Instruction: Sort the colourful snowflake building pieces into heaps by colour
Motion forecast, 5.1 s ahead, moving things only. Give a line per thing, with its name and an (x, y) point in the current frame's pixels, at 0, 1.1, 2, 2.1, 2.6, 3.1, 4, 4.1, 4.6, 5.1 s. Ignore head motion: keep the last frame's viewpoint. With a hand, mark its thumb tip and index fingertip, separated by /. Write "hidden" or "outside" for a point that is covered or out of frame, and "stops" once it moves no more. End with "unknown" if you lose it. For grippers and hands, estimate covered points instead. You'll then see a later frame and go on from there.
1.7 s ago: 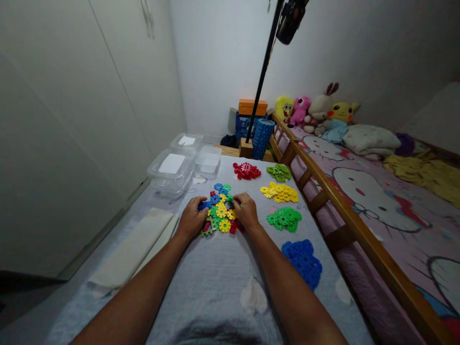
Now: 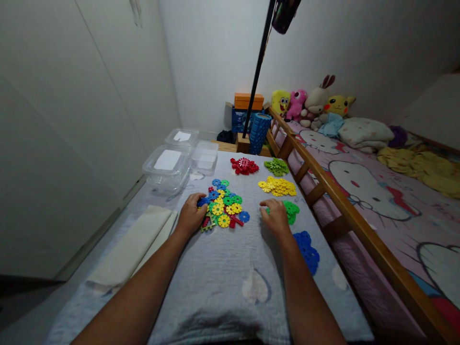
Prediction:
yellow snowflake disc: (236, 208) (270, 191) (275, 185) (275, 185) hidden hidden hidden hidden hidden hidden
green snowflake disc: (237, 199) (237, 199) (237, 199) (237, 199) (237, 199) (238, 200) (248, 195) (257, 194) (284, 206) (285, 205)
right hand: (263, 208)/(259, 207) (273, 190)/(270, 191) (280, 181)/(277, 180) (280, 182)/(277, 181) (251, 194)/(247, 195) (240, 204)/(236, 198) (252, 195)/(249, 193) (261, 193)/(259, 192) (288, 205)/(285, 204) (292, 206)/(287, 206)

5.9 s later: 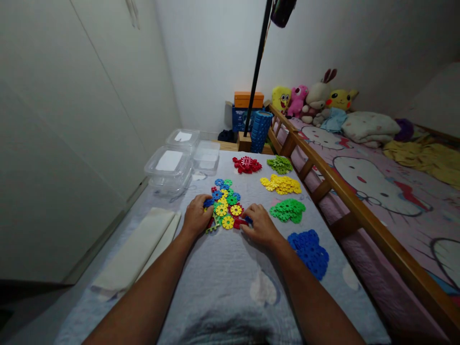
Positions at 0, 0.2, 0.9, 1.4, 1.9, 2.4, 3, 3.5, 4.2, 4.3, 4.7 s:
short red building piece: (236, 225) (236, 225) (237, 226) (238, 225) (257, 167) (262, 159) hidden hidden hidden hidden hidden
red square frame piece: hidden hidden hidden hidden hidden hidden (240, 211) (240, 207) (237, 199) (239, 198) (245, 176)
right hand: (242, 224)/(241, 220) (244, 225)/(242, 224) (246, 224)/(241, 223) (239, 228)/(235, 224) (257, 172)/(253, 169) (260, 164)/(259, 159) (249, 211)/(246, 206) (238, 217)/(236, 205) (240, 203)/(235, 195) (241, 200)/(238, 191) (247, 176)/(251, 173)

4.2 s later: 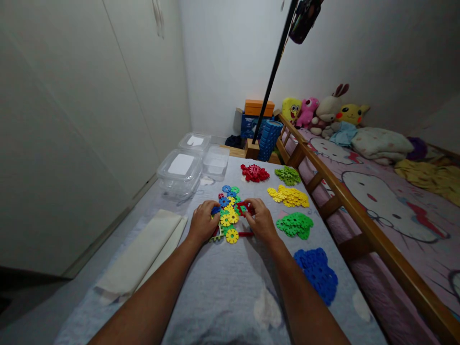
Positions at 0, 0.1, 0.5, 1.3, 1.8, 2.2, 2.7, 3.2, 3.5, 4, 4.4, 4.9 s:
red square frame piece: (244, 208) (246, 207) (253, 185) (255, 173) hidden hidden hidden hidden hidden hidden hidden hidden
blue snowflake disc: (256, 229) (256, 229) (256, 229) (256, 229) (256, 229) (255, 226) (253, 224) (251, 226) (257, 219) (320, 250) (328, 262) hidden
right hand: (247, 213)/(243, 204) (248, 210)/(246, 201) (255, 185)/(259, 182) (255, 172)/(261, 169) (252, 200)/(252, 198) (251, 233)/(250, 223) (259, 227)/(251, 218) (255, 231)/(249, 222) (259, 226)/(254, 216) (320, 256)/(315, 242) (324, 270)/(319, 254) (282, 250)/(278, 239)

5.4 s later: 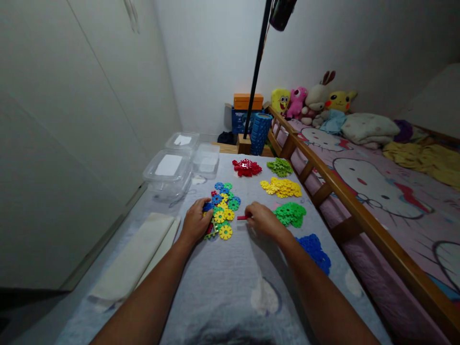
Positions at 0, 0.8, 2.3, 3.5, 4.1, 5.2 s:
red stick piece: (244, 218) (256, 165) hidden hidden hidden hidden
small red snowflake piece: (214, 194) (214, 194) (215, 193) (251, 170) (247, 171) (243, 171)
right hand: (250, 217)/(246, 217) (253, 167)/(254, 166) (220, 194)/(215, 190) (253, 174)/(252, 169) (247, 172)/(250, 169) (241, 174)/(250, 165)

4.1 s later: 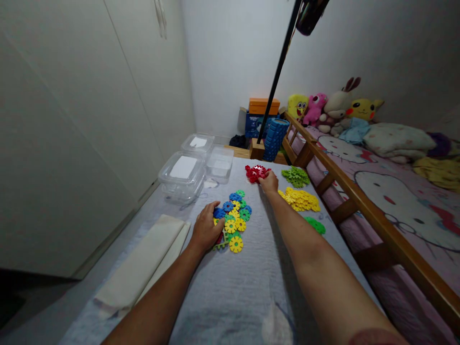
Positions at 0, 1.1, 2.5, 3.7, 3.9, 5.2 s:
yellow snowflake disc: (236, 205) (236, 205) (237, 204) (307, 194) (306, 198) hidden
left hand: (222, 219)/(220, 204) (222, 219)/(221, 204) (215, 211)/(215, 202) (219, 214)/(217, 203) stops
right hand: (261, 180)/(263, 176) (253, 181)/(264, 172) (238, 205)/(240, 202) (308, 194)/(308, 193) (308, 196)/(309, 197) (243, 208)/(238, 200)

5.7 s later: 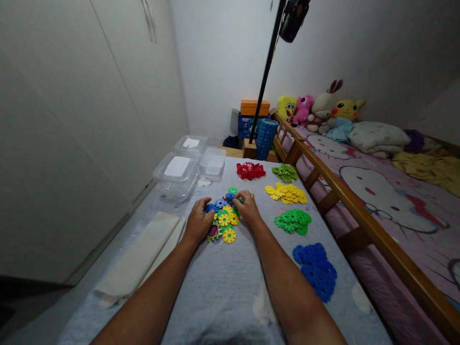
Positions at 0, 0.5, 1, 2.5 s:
blue snowflake disc: (231, 197) (285, 213) (316, 253) hidden
yellow snowflake disc: (229, 236) (229, 236) (229, 236) (241, 234)
left hand: (213, 210)/(212, 200) (224, 220)/(218, 201) (220, 244)/(214, 204) (215, 238)/(214, 209)
right hand: (235, 200)/(234, 200) (286, 211)/(286, 210) (320, 250)/(318, 250) (246, 234)/(244, 234)

